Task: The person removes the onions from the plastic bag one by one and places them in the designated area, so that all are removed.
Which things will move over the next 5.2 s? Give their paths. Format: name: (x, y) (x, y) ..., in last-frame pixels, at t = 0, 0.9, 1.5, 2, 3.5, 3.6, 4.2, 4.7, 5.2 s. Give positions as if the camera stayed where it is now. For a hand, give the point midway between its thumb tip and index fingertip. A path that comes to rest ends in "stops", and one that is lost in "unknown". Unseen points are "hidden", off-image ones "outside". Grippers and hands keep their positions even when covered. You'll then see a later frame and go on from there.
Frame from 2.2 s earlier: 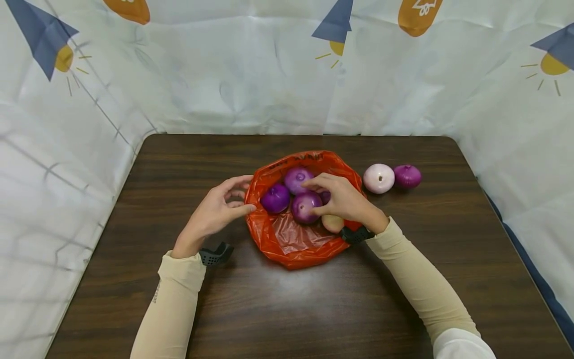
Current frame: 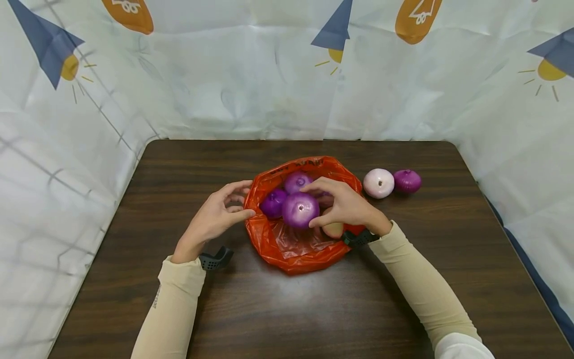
large light purple onion: (300, 210) (311, 199) (334, 191) (360, 190) (394, 206) (392, 207) (387, 211) (384, 210) (382, 208)
right hand: (296, 210) (309, 198) (335, 191) (359, 190) (392, 207) (390, 208) (383, 211) stops

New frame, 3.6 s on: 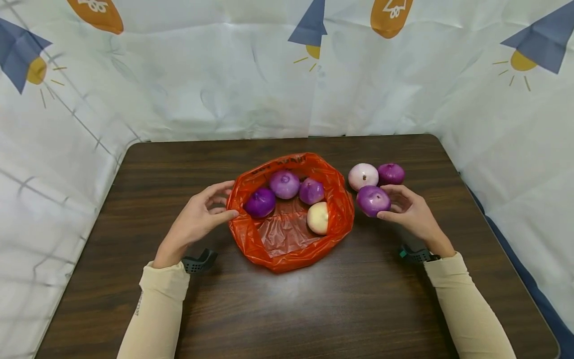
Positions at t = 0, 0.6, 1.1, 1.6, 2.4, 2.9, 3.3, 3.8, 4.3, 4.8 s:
large light purple onion: (372, 201) (367, 205) (364, 205) (362, 203) stops
right hand: (374, 202) (367, 205) (365, 204) (366, 202) (373, 196) (367, 194) (353, 197) (331, 203) (307, 212) (307, 212)

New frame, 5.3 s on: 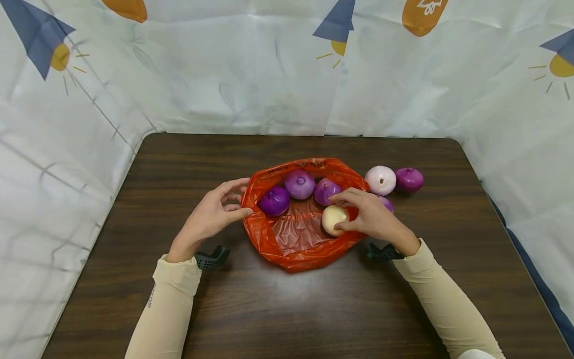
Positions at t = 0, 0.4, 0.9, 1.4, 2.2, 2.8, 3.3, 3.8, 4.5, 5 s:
cream-colored onion: (335, 220) (331, 222) (333, 223) (329, 226) (326, 230) (325, 230) (324, 223) (327, 219) (351, 208) (376, 202)
right hand: (325, 216) (321, 217) (325, 219) (319, 221) (319, 228) (316, 230) (318, 223) (324, 217) (350, 207) (376, 199)

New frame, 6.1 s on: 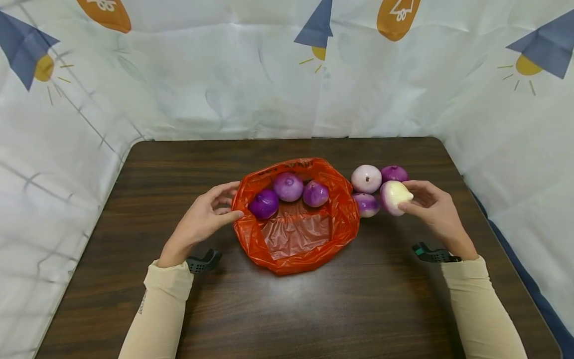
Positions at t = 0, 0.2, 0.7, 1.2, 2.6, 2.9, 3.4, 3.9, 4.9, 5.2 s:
cream-colored onion: (396, 197) (398, 201) (397, 204) (394, 206) (389, 208) stops
right hand: (397, 196) (399, 199) (398, 202) (394, 204) (379, 192) (359, 190) (335, 181) (301, 182) (257, 198) (249, 200)

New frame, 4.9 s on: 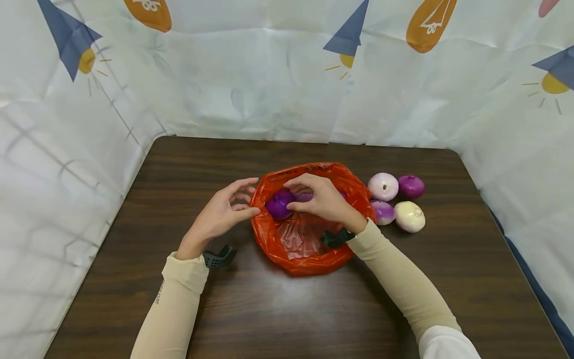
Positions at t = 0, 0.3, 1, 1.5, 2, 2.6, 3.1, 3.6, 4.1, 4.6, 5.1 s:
deep violet onion: (280, 205) (280, 205) (280, 205) (279, 212) (281, 214) (282, 217) (282, 217) (288, 213) (301, 206) (323, 202) (346, 195)
right hand: (277, 197) (268, 199) (267, 205) (269, 212) (271, 216) (271, 219) (271, 219) (280, 214) (294, 208) (316, 202) (343, 197)

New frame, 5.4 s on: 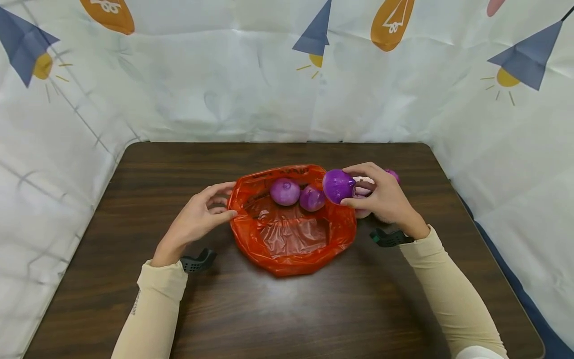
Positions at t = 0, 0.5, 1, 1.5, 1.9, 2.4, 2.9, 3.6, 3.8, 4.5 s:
deep violet onion: (338, 186) (363, 178) (388, 176) (403, 181) (410, 185) (412, 196) (414, 203) stops
right hand: (337, 188) (362, 179) (389, 178) (403, 181) (411, 185) (411, 197) (411, 203) (412, 198) (413, 194) (387, 186)

